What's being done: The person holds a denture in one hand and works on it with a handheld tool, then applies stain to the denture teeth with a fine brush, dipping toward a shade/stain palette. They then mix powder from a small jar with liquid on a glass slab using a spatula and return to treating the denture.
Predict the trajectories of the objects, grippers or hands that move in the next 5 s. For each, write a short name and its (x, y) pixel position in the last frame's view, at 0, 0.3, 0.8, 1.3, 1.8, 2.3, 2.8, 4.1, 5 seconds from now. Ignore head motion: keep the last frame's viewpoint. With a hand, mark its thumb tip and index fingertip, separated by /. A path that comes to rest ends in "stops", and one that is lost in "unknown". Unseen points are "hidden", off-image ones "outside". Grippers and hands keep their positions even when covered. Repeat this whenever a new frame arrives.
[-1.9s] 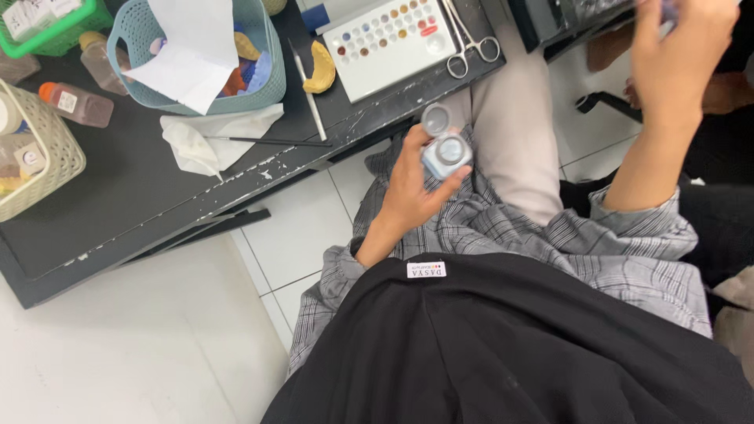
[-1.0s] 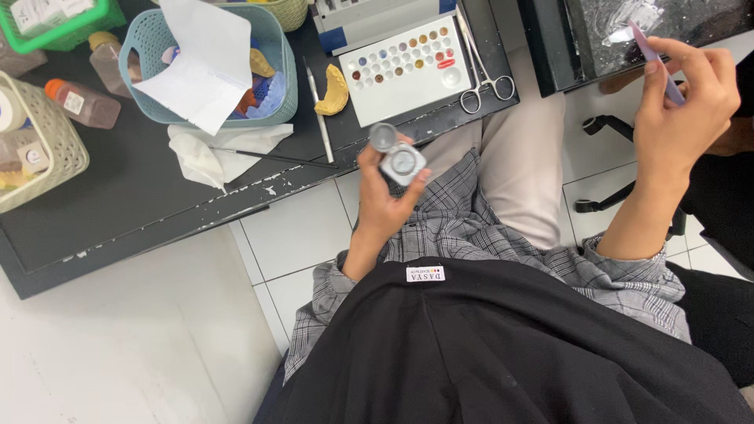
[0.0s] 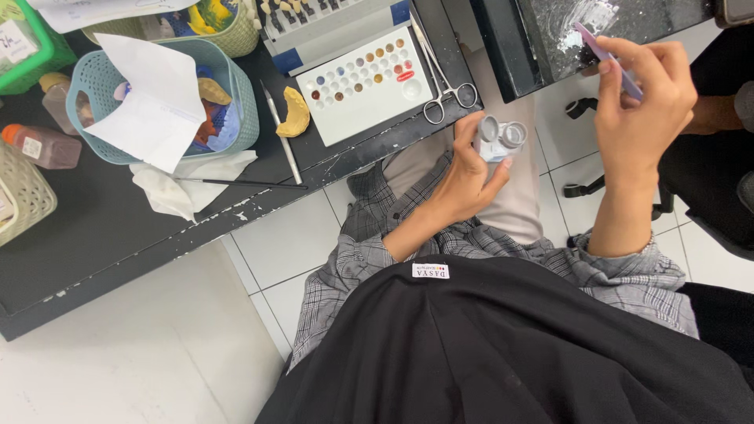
small clear flip-top powder jar: (501, 140) (521, 132) (525, 128) (536, 124) (542, 118) stops
left hand: (508, 163)/(480, 120) (534, 150)/(495, 113) (545, 139)/(511, 109) (556, 135)/(522, 103) (565, 133)/(525, 101) (570, 133)/(527, 100) stops
right hand: (611, 67)/(600, 48) (605, 67)/(597, 47) (602, 65)/(594, 50) (608, 54)/(599, 45) (618, 53)/(604, 47) (633, 48)/(611, 45) (626, 47)/(612, 46) (628, 44)/(607, 52) (619, 46)/(600, 50)

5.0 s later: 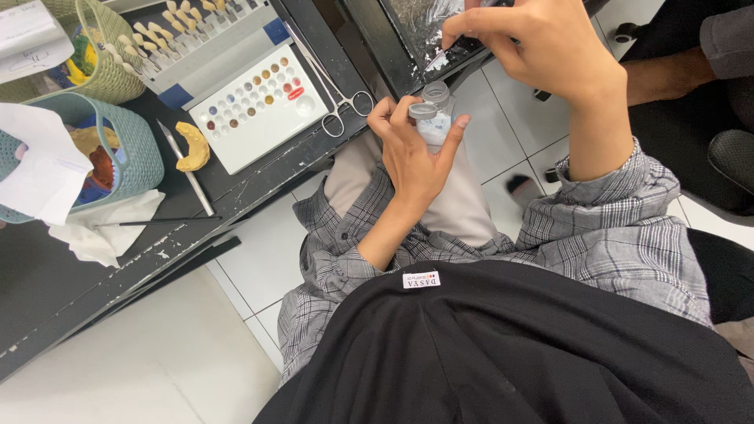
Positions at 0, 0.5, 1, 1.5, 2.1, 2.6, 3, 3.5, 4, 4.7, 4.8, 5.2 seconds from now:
small clear flip-top powder jar: (434, 114) (433, 112) (432, 113) (431, 114) (430, 115) (429, 114) (425, 116) (425, 114) (426, 115) (429, 130) (431, 132) (424, 138)
purple plastic spatula: (457, 39) (483, 22) (476, 59) (469, 70) (464, 79) (461, 65) (482, 21) (462, 57) (461, 92) (667, 193) (668, 213) (623, 246)
left hand: (464, 120)/(411, 94) (464, 120)/(412, 94) (462, 119)/(410, 96) (464, 119)/(409, 95) (463, 119)/(408, 94) (460, 121)/(408, 98) (455, 122)/(405, 101) (457, 121)/(404, 97) (455, 122)/(406, 98) (453, 140)/(410, 123) (452, 143)/(411, 126) (446, 148)/(404, 133)
right hand: (479, 26)/(456, 34) (502, 26)/(483, 27) (492, 60)/(472, 55) (483, 77)/(467, 66) (478, 91)/(464, 77) (478, 73)/(458, 68) (501, 35)/(480, 25) (482, 60)/(458, 51) (481, 92)/(456, 84) (675, 189)/(690, 174) (663, 196)/(676, 179) (628, 209)/(651, 194)

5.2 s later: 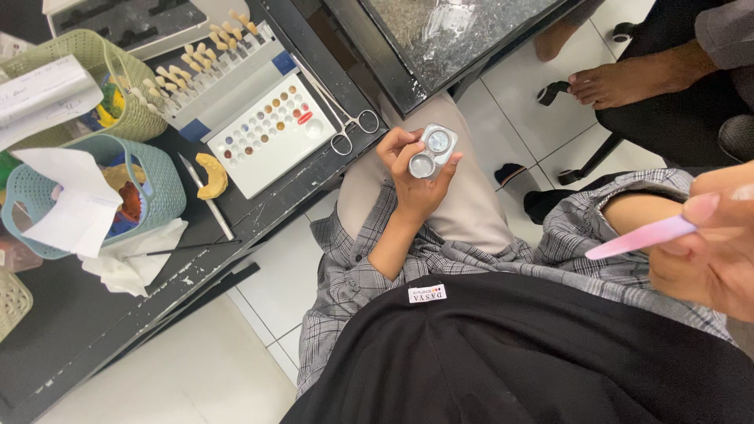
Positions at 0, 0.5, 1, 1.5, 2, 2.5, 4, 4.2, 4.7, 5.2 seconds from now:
small clear flip-top powder jar: (436, 146) (431, 145) (430, 147) (430, 149) (429, 151) (423, 153) (420, 149) stops
purple plastic spatula: (654, 234) (623, 217) (522, 121) (704, 122) (513, 56) (511, 35) (483, 36) (489, 23) (483, 18) (481, 28)
left hand: (459, 154)/(416, 142) (455, 153)/(413, 141) (456, 154)/(413, 142) (458, 159)/(413, 146) (456, 158)/(410, 145) (450, 155)/(405, 142) (443, 152)/(401, 139) stops
right hand: (654, 196)/(676, 178) (620, 188)/(639, 162) (542, 140)/(533, 144) (698, 109)/(686, 112) (513, 57)/(511, 45) (514, 36)/(501, 24) (498, 43)/(478, 31) (504, 29)/(484, 19) (505, 22)/(484, 15) (498, 33)/(477, 23)

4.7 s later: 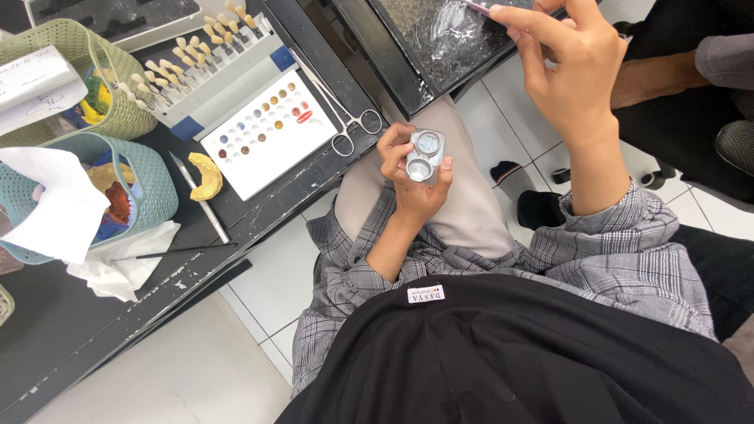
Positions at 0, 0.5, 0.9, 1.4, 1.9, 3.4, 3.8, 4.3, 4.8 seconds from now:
purple plastic spatula: (501, 16) (498, 28) (500, 14) (493, 12) (488, 32) (503, 6) (497, 25) outside (485, 34)
left hand: (449, 155)/(408, 143) (446, 154)/(406, 141) (444, 153)/(403, 140) (455, 150)/(407, 138) (471, 154)/(414, 139) (470, 163)/(435, 126) stops
right hand: (523, 22)/(502, 14) (515, 34)/(495, 22) (517, 22)/(497, 6) (514, 19)/(488, 7) (503, 39)/(484, 26) (503, 8)/(505, 11) (496, 23)/(497, 27) (509, 1)/(507, 2) (495, 34)/(492, 33)

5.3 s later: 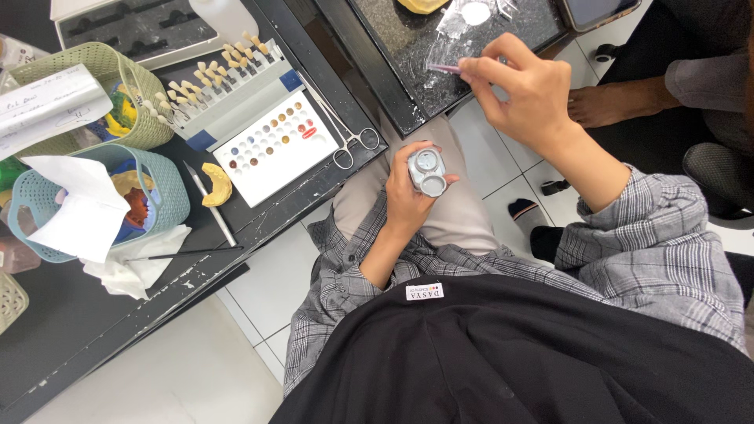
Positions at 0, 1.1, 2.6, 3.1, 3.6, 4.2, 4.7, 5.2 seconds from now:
purple plastic spatula: (465, 71) (478, 76) (459, 77) (455, 84) (450, 90) (450, 97) (466, 101) (453, 102)
left hand: (457, 178)/(425, 145) (452, 177)/(423, 146) (444, 172)/(420, 143) stops
right hand: (467, 72)/(467, 69) (488, 76)/(484, 74) (467, 79)/(456, 74) (465, 85)/(454, 82) (459, 88)/(450, 88) (465, 86)/(453, 88) (482, 108)/(464, 99) (467, 106)/(452, 98)

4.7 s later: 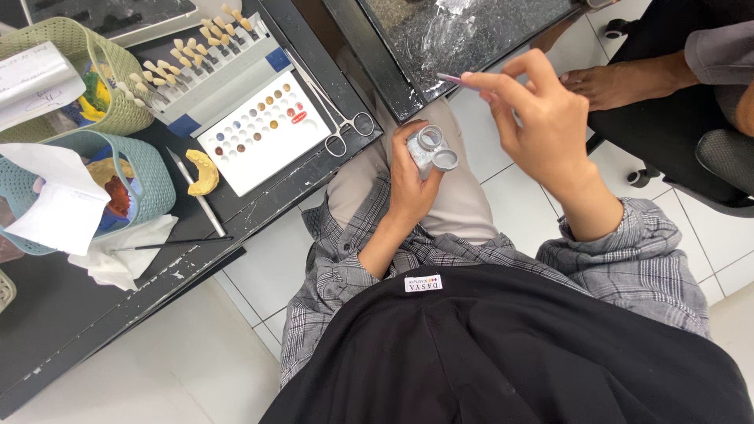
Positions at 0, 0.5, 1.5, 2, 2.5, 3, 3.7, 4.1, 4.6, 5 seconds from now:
purple plastic spatula: (474, 85) (459, 86) (458, 78) (453, 80) (660, 106) (633, 100) (488, 97) (469, 82) stops
right hand: (491, 92)/(471, 82) (474, 90)/(458, 82) (476, 80)/(457, 78) (474, 83)/(454, 78) (665, 116)/(653, 117) (638, 111)/(624, 120) (490, 101)/(484, 83) (475, 87)/(463, 72) (469, 89)/(457, 73) (473, 84)/(462, 70)

